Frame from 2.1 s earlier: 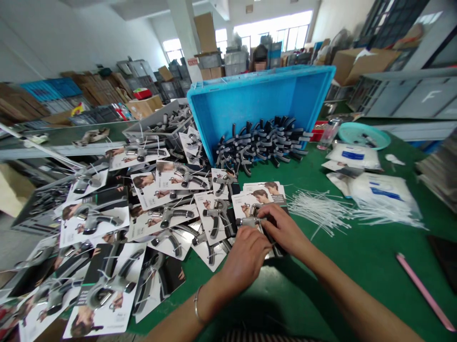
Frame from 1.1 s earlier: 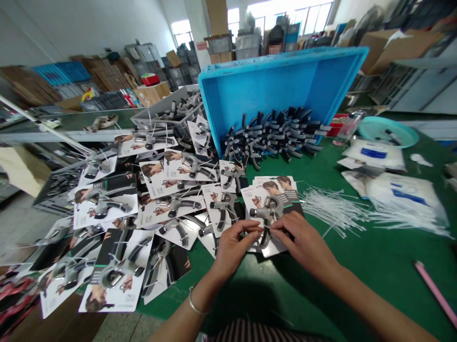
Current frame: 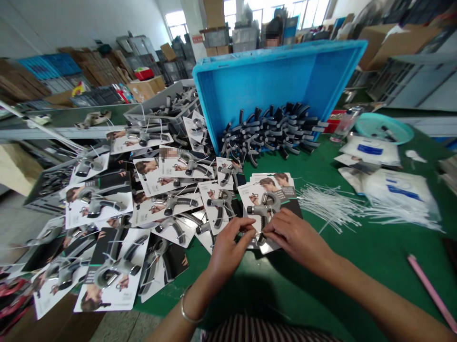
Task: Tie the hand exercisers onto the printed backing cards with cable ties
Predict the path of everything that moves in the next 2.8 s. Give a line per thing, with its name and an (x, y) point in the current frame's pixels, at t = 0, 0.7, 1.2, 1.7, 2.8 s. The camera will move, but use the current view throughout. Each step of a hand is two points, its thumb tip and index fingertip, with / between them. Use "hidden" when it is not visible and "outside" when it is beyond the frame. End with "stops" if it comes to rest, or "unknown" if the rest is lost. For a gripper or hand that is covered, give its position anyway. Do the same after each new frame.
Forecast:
backing card with grey hand exerciser: (267, 213) (267, 211) (272, 212) (128, 136) (120, 149)
printed backing card: hidden hidden hidden (279, 206) (266, 211)
left hand: (254, 232)/(256, 223) (264, 244)/(255, 233) (261, 238)/(262, 226) (167, 175)/(137, 158) (250, 213)/(246, 207)
right hand: (266, 233)/(267, 236) (265, 237)/(264, 238) (277, 241)/(274, 245) (336, 231)/(337, 235) (322, 216)/(313, 212)

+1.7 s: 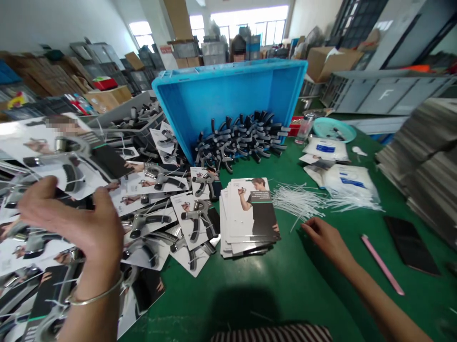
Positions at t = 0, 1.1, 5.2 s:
backing card with grey hand exerciser: (68, 157) (62, 172) (62, 172)
printed backing card: (253, 209) (241, 215) (222, 237)
left hand: (122, 195)/(79, 181) (223, 221)/(219, 215) (208, 241)/(209, 244)
right hand: (303, 225)/(305, 228) (288, 213)/(282, 211) (218, 227)/(210, 234)

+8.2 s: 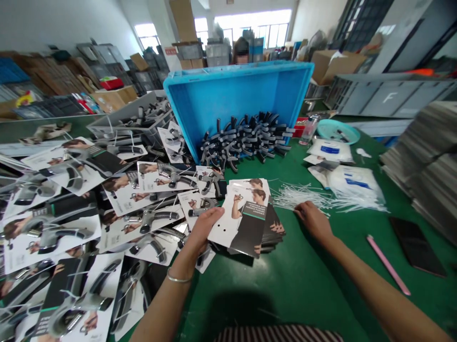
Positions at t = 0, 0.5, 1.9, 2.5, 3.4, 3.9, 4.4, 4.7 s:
printed backing card: (241, 220) (241, 216) (231, 238) (243, 236) (244, 236) stops
white cable tie: hidden (298, 211) (227, 204) (227, 206) (233, 211) (236, 209) (235, 210) (232, 214)
left hand: (226, 212)/(228, 212) (217, 220)/(217, 216) (200, 219)/(209, 219) (209, 214)/(220, 214) (220, 225)/(222, 219) (211, 217)/(214, 213) (220, 232)/(214, 216) (224, 231)/(222, 220)
right hand: (297, 210)/(297, 210) (298, 200)/(297, 206) (222, 208)/(222, 209) (225, 208)/(225, 210) (230, 212)/(226, 214) (234, 209)/(230, 211) (232, 212)/(228, 215) (225, 223)/(221, 224)

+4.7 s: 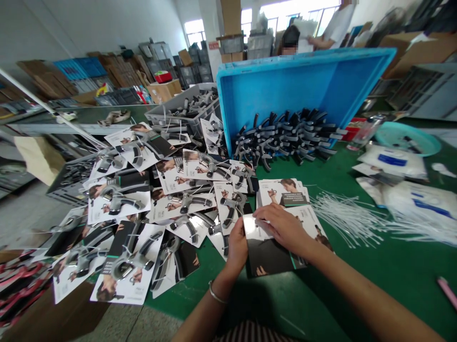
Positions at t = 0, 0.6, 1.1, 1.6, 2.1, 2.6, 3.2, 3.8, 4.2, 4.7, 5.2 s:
printed backing card: (283, 241) (283, 243) (284, 240) (286, 240) (276, 232) (269, 222) (274, 239) (274, 249) (275, 248) stops
white cable tie: (270, 214) (264, 220) (266, 215) (266, 220) (260, 206) (257, 195) hidden hidden hidden hidden hidden
left hand: (257, 229)/(255, 218) (252, 245)/(257, 242) (251, 226)/(258, 222) (255, 228)/(255, 224) (249, 216)/(252, 208) (245, 215)/(248, 207) (243, 231)/(247, 222) (243, 242)/(247, 233) (246, 238)/(246, 226) (252, 239)/(250, 226) (246, 240)/(245, 231)
right hand: (261, 222)/(256, 221) (263, 218)/(260, 220) (267, 216)/(263, 216) (264, 222)/(261, 222) (259, 206)/(256, 206) (258, 197)/(255, 197) (260, 214)/(251, 217) (256, 228)/(245, 219) (256, 231)/(244, 224) (258, 230)/(247, 223) (256, 233)/(246, 226)

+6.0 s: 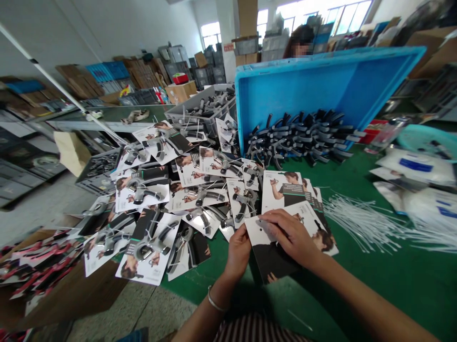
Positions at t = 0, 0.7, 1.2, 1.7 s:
printed backing card: (287, 241) (290, 245) (296, 255) (355, 268)
left hand: (260, 233)/(259, 222) (264, 233)/(262, 220) (267, 240)/(270, 238) (309, 232)/(325, 224)
right hand: (269, 226)/(259, 219) (272, 226)/(262, 220) (286, 231)/(275, 224) (334, 211)/(330, 204)

